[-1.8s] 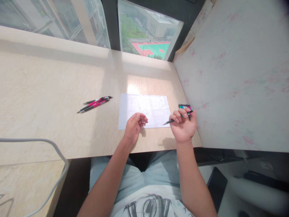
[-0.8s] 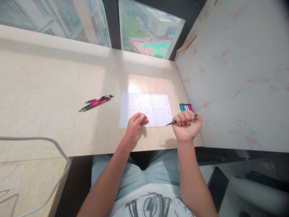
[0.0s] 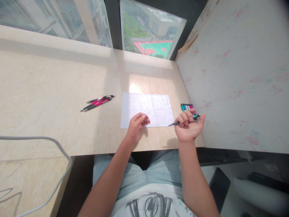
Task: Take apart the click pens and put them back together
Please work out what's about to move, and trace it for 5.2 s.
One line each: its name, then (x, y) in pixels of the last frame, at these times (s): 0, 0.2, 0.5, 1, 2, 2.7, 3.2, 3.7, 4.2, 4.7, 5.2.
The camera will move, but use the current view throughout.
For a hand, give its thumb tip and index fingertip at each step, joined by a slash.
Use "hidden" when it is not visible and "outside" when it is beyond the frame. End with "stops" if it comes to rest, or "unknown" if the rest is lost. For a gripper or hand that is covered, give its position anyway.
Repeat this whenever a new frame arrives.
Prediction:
green click pen: (185, 121) (185, 121) (178, 110) (180, 107) (176, 94) (176, 94) (180, 95) (180, 107) (177, 119) (168, 119) (174, 118)
left hand: (146, 116)/(147, 119) (146, 116)/(147, 118) (147, 118)/(147, 118) (151, 127)/(153, 119) (151, 127)/(152, 119) (151, 127)/(152, 119) (151, 127)/(152, 119) (151, 127)/(152, 119) (150, 127)/(153, 121) (153, 127)/(157, 123) (152, 126)/(155, 123)
right hand: (202, 113)/(196, 115) (188, 112)/(187, 106) (189, 105)/(174, 108) (173, 98)/(169, 102) (170, 91)/(170, 97) (170, 92)/(171, 97) (174, 92)/(171, 97) (175, 102)/(175, 100) (177, 114)/(178, 110) (168, 113)/(171, 108) (169, 116)/(174, 110)

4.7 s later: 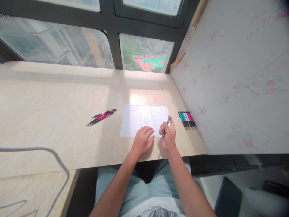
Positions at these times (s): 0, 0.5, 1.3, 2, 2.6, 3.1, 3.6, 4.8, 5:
green click pen: (165, 127) (172, 126) (174, 122) (180, 119) (180, 121) stops
pink click pen barrel: (103, 118) (103, 118) (103, 118) (103, 118) (103, 118) (103, 118) (107, 118) (144, 128) (145, 128)
black pen grip with tip: (94, 123) (94, 123) (94, 123) (94, 123) (94, 123) (94, 123) hidden (155, 127) (155, 128)
left hand: (153, 136)/(156, 132) (152, 136)/(155, 133) (151, 136)/(154, 134) (151, 135)/(154, 133) (152, 136)/(156, 134) (127, 129)/(129, 123) (104, 123)/(106, 120) (148, 127)/(145, 126) (149, 127)/(146, 126)
right hand: (165, 122)/(168, 117) (167, 124)/(172, 118) (176, 127)/(176, 128) (182, 122)/(184, 125) (166, 130)/(163, 127) (166, 132)/(162, 130) (169, 133)/(165, 131) (160, 124)/(156, 131) (159, 126)/(156, 133)

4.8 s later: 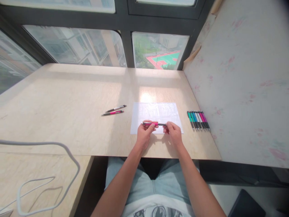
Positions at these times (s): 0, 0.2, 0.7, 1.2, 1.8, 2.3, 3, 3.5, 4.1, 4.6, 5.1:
right hand: (168, 122)/(163, 128) (167, 124)/(163, 131) (164, 129)/(162, 135) (166, 128)/(164, 133) (167, 128)/(167, 126) (168, 128)/(165, 131) (169, 127)/(166, 133) (167, 129)/(165, 132) (168, 128)/(166, 132) (167, 129)/(166, 129) (169, 127)/(168, 135)

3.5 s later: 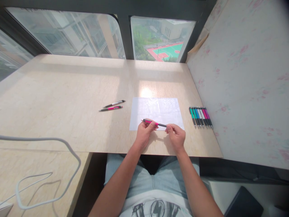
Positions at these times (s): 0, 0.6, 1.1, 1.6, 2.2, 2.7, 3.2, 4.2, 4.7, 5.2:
pink click pen barrel: (151, 122) (151, 122) (151, 122) (151, 122) (150, 122) (151, 122) (150, 121) (143, 119) (143, 119) (148, 121)
black pen grip with tip: (163, 125) (163, 125) (163, 124) (164, 125) (163, 124) (163, 125) (165, 124) (154, 116) (166, 112) (167, 109)
thin ink refill: hidden hidden hidden hidden hidden hidden (160, 123) (154, 118) (154, 117) (159, 119)
left hand: (156, 122)/(155, 124) (156, 121)/(156, 123) (155, 121)/(157, 122) (155, 121)/(156, 122) (155, 121)/(156, 122) (155, 121)/(156, 122) (154, 120)/(154, 120) (144, 118)/(147, 118) (144, 118)/(147, 118) (151, 120)/(152, 118)
right hand: (168, 126)/(166, 129) (168, 125)/(167, 129) (168, 126)/(167, 126) (170, 124)/(169, 132) (170, 125)/(168, 130) (169, 124)/(167, 124) (170, 124)/(170, 125) (169, 112)/(170, 114) (177, 112)/(178, 113) (171, 111)/(172, 110)

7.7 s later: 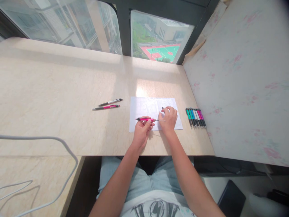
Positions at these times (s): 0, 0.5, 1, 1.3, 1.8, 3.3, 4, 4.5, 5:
thin ink refill: (158, 121) (160, 124) (164, 129) (164, 119) (157, 111) stops
left hand: (152, 120)/(150, 118) (154, 121)/(152, 120) (152, 121)/(151, 120) (150, 120)/(148, 119) (151, 121)/(149, 119) (150, 124)/(148, 120) (152, 124)/(145, 115) (152, 126)/(147, 117) (152, 126)/(144, 113)
right hand: (162, 113)/(161, 112) (168, 130)/(163, 122) (172, 135)/(169, 137) (169, 127)/(169, 130) (160, 117)/(162, 118) (155, 114)/(154, 116) (160, 125)/(157, 123) (158, 129)/(155, 127) (159, 131)/(156, 128)

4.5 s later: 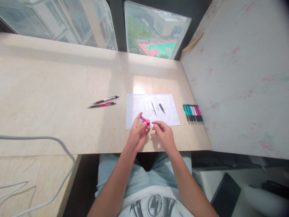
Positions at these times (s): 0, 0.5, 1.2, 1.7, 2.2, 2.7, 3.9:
pink click pen barrel: (144, 121) (143, 117) (145, 108) (144, 108) (144, 108) (144, 108) (146, 105)
left hand: (148, 123)/(143, 113) (149, 123)/(140, 110) (148, 111)/(143, 99) (155, 132)/(154, 137) (155, 136)/(154, 141) (154, 136)/(155, 141) (144, 108)/(143, 110)
right hand: (155, 125)/(152, 124) (155, 128)/(153, 125) (159, 131)/(154, 129) (159, 131)/(154, 130) (157, 132)/(153, 130) stops

